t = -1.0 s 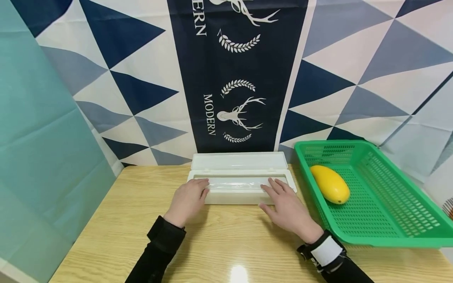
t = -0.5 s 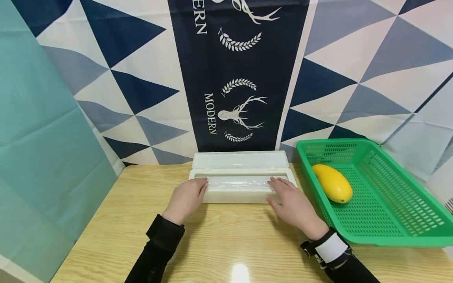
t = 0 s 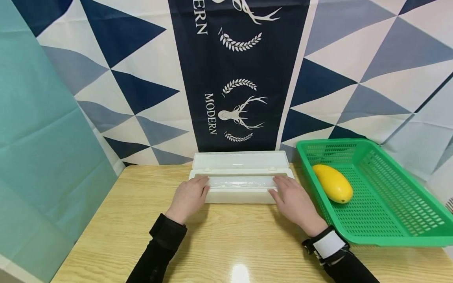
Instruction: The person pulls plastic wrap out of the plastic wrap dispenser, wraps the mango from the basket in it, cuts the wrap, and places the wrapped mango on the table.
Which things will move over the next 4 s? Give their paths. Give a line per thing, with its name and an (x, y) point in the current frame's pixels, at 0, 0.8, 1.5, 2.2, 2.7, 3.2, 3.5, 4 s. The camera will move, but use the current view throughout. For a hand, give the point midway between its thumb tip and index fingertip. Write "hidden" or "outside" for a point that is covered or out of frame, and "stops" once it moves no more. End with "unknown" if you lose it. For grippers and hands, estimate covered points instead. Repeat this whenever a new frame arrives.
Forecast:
left hand: (216, 183) (216, 183) (215, 180) (212, 178) (210, 176) (209, 174) (207, 172) (205, 169)
right hand: (279, 184) (281, 179) (282, 180) (284, 176) (286, 174) (287, 171) (288, 170) (288, 167)

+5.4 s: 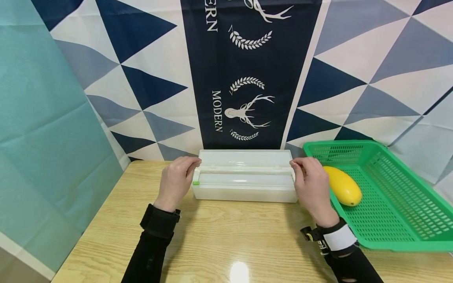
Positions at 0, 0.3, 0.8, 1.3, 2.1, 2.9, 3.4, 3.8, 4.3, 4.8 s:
left hand: (207, 163) (206, 161) (204, 160) (202, 159) (202, 158) (198, 157) (196, 157) (194, 157) stops
right hand: (300, 162) (301, 162) (303, 160) (305, 161) (307, 160) (311, 160) (313, 160) (314, 161) (316, 161) (319, 162)

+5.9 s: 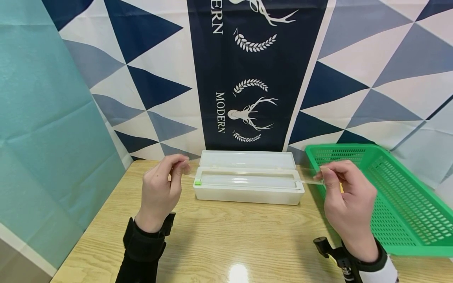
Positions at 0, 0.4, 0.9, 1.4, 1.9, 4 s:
clear plastic wrap: (251, 175) (251, 176) (252, 178) (253, 180) (252, 182) (250, 234)
left hand: (194, 162) (193, 162) (192, 164) (191, 165) (192, 169) outside
right hand: (331, 167) (332, 168) (336, 170) (339, 173) (342, 176) unknown

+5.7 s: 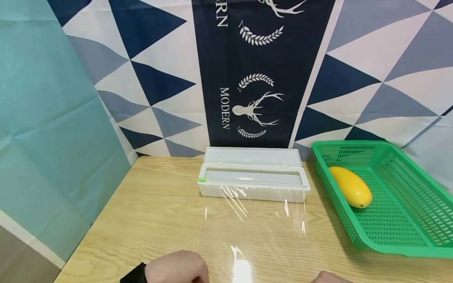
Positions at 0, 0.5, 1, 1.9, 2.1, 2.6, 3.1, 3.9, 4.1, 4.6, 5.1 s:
yellow mango: (350, 187) (350, 187) (350, 187) (350, 187) (350, 187) (350, 187) (349, 184) (354, 187) (353, 187) (354, 186) (368, 176)

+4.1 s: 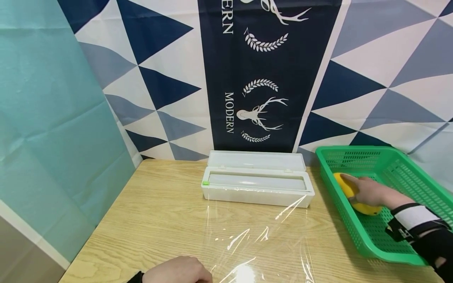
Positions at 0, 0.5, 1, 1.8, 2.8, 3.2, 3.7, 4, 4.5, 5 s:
yellow mango: (357, 194) (359, 193) (369, 182) (309, 196) (256, 274) stops
left hand: outside outside outside outside outside outside outside (212, 282) (225, 268) (235, 266)
right hand: (352, 188) (353, 187) (363, 174) (309, 200) outside outside outside outside stops

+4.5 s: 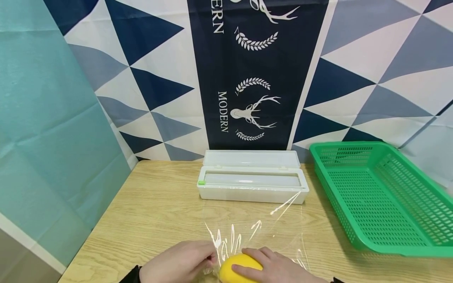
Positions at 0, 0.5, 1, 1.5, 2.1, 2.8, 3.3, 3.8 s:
yellow mango: (248, 273) (249, 272) (248, 271) (249, 273) (257, 272) stops
left hand: (221, 266) (232, 264) (236, 267) (256, 273) (261, 274) stops
right hand: (246, 282) (246, 282) (246, 281) (252, 276) (283, 279) unknown

